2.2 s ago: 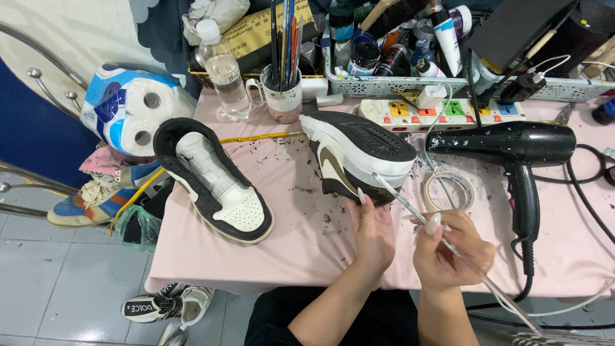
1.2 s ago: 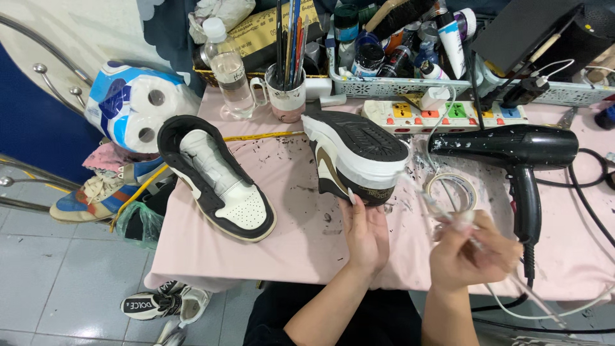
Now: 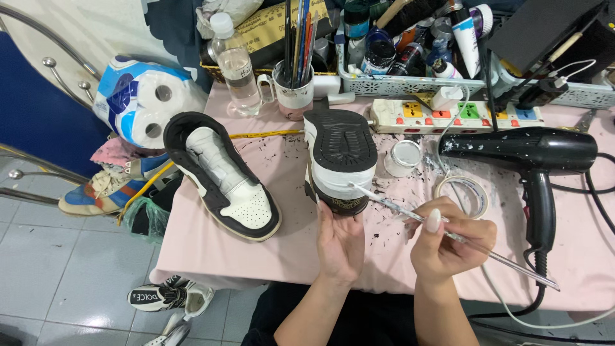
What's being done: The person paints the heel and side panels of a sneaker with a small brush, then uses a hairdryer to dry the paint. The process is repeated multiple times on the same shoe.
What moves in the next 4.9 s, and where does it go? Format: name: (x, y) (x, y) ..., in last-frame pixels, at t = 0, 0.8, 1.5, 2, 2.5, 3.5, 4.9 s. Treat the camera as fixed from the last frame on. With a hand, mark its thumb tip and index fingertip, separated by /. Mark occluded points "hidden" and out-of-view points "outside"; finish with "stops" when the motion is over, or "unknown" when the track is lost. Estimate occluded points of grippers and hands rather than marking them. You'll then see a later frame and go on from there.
black and white sneaker with brown swoosh: (340, 159) (335, 162) (333, 162) (328, 161) (327, 162) (332, 161) (387, 159)
thin paintbrush with clear handle: (455, 236) (444, 228) (440, 224) (456, 224) (431, 212) (411, 262) (453, 246)
left hand: (320, 202)/(332, 179) (309, 204)/(322, 180) (308, 203)/(323, 179) (304, 205)/(318, 184) (303, 205)/(314, 184) (311, 203)/(324, 177) (398, 200)/(381, 180)
right hand: (433, 213)/(455, 220) (426, 207)/(445, 214) (418, 203)/(437, 210) (440, 205)/(457, 209) (425, 196)/(443, 202) (394, 244)/(413, 244) (434, 215)/(449, 222)

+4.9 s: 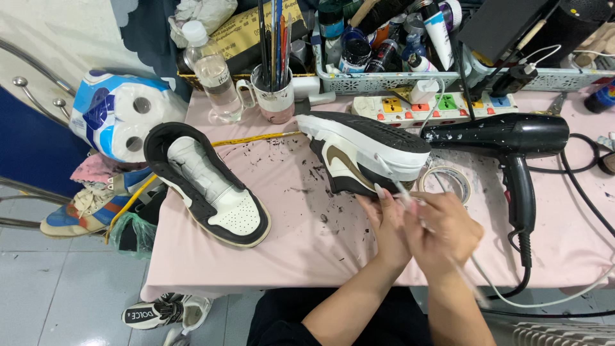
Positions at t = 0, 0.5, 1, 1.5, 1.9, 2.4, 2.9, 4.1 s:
black and white sneaker with brown swoosh: (365, 154) (360, 153) (358, 155) (355, 155) (359, 157) (358, 156) (357, 155) (338, 158)
thin paintbrush with clear handle: (430, 231) (420, 232) (455, 242) (492, 243) (439, 239) (447, 238) (457, 236) (468, 248)
left hand: (379, 193)/(362, 175) (375, 191)/(359, 173) (371, 195)/(350, 177) (367, 196)/(346, 175) (371, 195)/(355, 173) (371, 194)/(351, 174) (370, 194)/(349, 172) (330, 203)/(321, 178)
right hand: (410, 203)/(424, 207) (405, 207)/(415, 214) (430, 212)/(450, 220) (472, 212)/(489, 222) (407, 195)/(419, 203) (419, 195)/(432, 203) (436, 200)/(452, 211) (453, 221)/(472, 230)

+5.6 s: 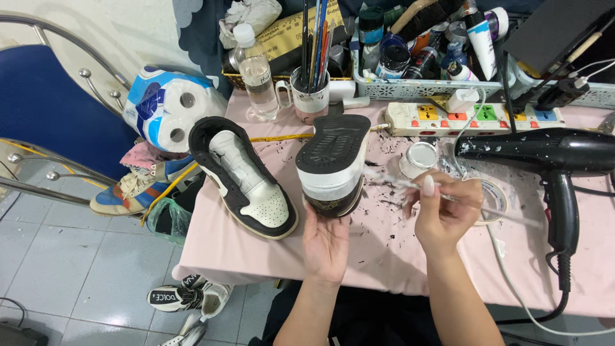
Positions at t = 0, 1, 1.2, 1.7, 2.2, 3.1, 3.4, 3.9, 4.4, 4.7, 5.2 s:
black and white sneaker with brown swoosh: (332, 165) (338, 163) (336, 164) (337, 160) (355, 144) (410, 105) (395, 107) (374, 98) stops
thin paintbrush with clear handle: (452, 199) (437, 200) (451, 192) (548, 187) (455, 146) (527, 167) (538, 165) (515, 162) (468, 140) (492, 153) (506, 151)
left hand: (306, 206)/(319, 189) (309, 197)/(324, 181) (307, 196)/(323, 177) (298, 179)/(314, 158) (314, 145)/(336, 129) (406, 94)/(387, 76) (394, 79)/(387, 66) (361, 58)/(356, 53) (370, 68)/(351, 52) (370, 66)/(352, 50) (375, 69)/(357, 52)
right hand: (428, 182)/(447, 186) (431, 192)/(442, 193) (441, 182)/(451, 186) (539, 168)/(543, 179) (438, 157)/(449, 155) (524, 155)/(529, 161) (539, 153)/(543, 160) (492, 130)/(512, 138) (448, 115)/(460, 118) (462, 126)/(478, 129) (480, 117)/(497, 125)

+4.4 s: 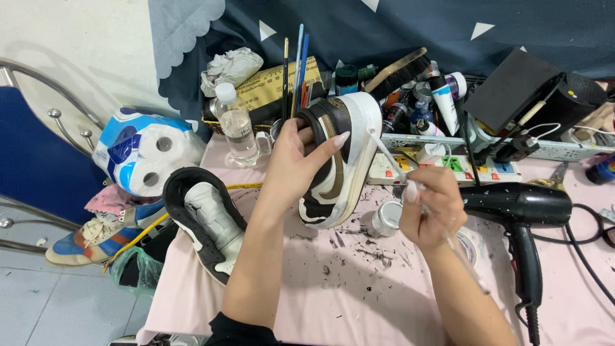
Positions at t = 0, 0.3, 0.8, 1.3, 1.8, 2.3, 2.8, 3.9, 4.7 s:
thin paintbrush with clear handle: (429, 211) (451, 225) (464, 226) (450, 241) (440, 262) (426, 234) (425, 231) (406, 230) (389, 265)
left hand: (338, 139)/(321, 120) (338, 138)/(322, 119) (343, 140)/(326, 121) (347, 144)/(328, 123) (346, 148)/(327, 122) (338, 141)/(321, 119) (337, 141)/(323, 119) (333, 140)/(319, 119) (324, 132)/(312, 114)
right hand: (409, 186)/(420, 190) (422, 199)/(437, 201) (437, 192)/(453, 200) (418, 191)/(430, 202) (415, 194)/(421, 204) (414, 189)/(424, 197) (412, 190)/(426, 198) (400, 183)/(412, 193) (380, 228)/(390, 234)

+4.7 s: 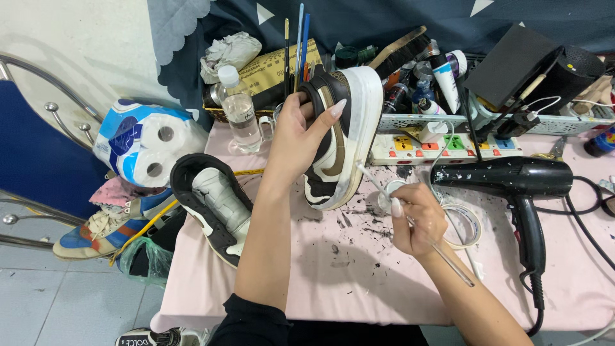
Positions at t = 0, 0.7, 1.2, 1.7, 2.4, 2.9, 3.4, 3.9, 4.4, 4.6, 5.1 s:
black and white sneaker with brown swoosh: (343, 136) (344, 136) (343, 136) (341, 137) (338, 136) (338, 135) (364, 161) (390, 231) (352, 207) (320, 213) (301, 219)
thin paintbrush with clear handle: (415, 225) (447, 175) (443, 187) (429, 202) (418, 211) (443, 254) (453, 256) (443, 261) stops
black hairdryer: (514, 179) (514, 179) (514, 179) (514, 179) (514, 179) (514, 179) (514, 179) (526, 175) (614, 184) outside (595, 198)
left hand: (337, 107)/(322, 91) (335, 109)/(322, 91) (334, 107)/(320, 90) (334, 107)/(321, 91) (330, 106)/(317, 91) (330, 109)/(319, 90) (320, 118)/(350, 125) (375, 223)/(381, 208) (401, 251)/(397, 243) (399, 246)/(400, 247) (384, 236)/(383, 225)
right hand: (395, 200)/(405, 205) (422, 143)/(432, 149) (421, 165)/(433, 166) (401, 176)/(413, 181) (400, 184)/(410, 186) (421, 236)/(429, 234) (444, 234)/(435, 222) (518, 219)/(522, 219) (580, 256)/(601, 250) (598, 271)/outside (571, 253)/(602, 247)

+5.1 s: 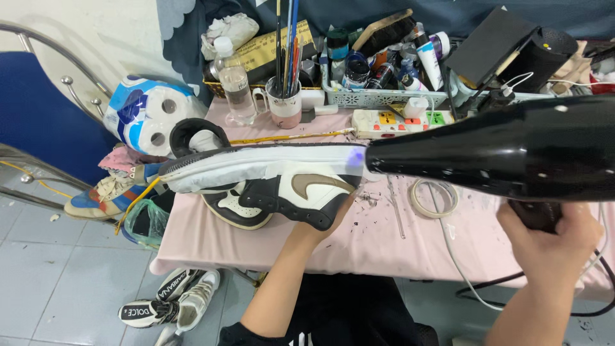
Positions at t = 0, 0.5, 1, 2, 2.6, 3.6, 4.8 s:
black and white sneaker with brown swoosh: (279, 180) (270, 176) (267, 174) (276, 168) (296, 157) (287, 160) (307, 163)
black hairdryer: (524, 150) (505, 142) (494, 137) (513, 173) (524, 169) (487, 158) (526, 180)
left hand: (352, 197)/(353, 187) (345, 193)/(344, 186) (339, 190)/(337, 186) (313, 195)/(313, 186) (301, 187)/(294, 162) (232, 181)/(257, 152) (322, 198)/(317, 171)
right hand: (508, 202)/(531, 193) (487, 197)/(511, 183) (479, 190)/(504, 174) (496, 210)/(523, 202) (498, 202)/(525, 196) (463, 192)/(490, 182) (503, 213)/(529, 211)

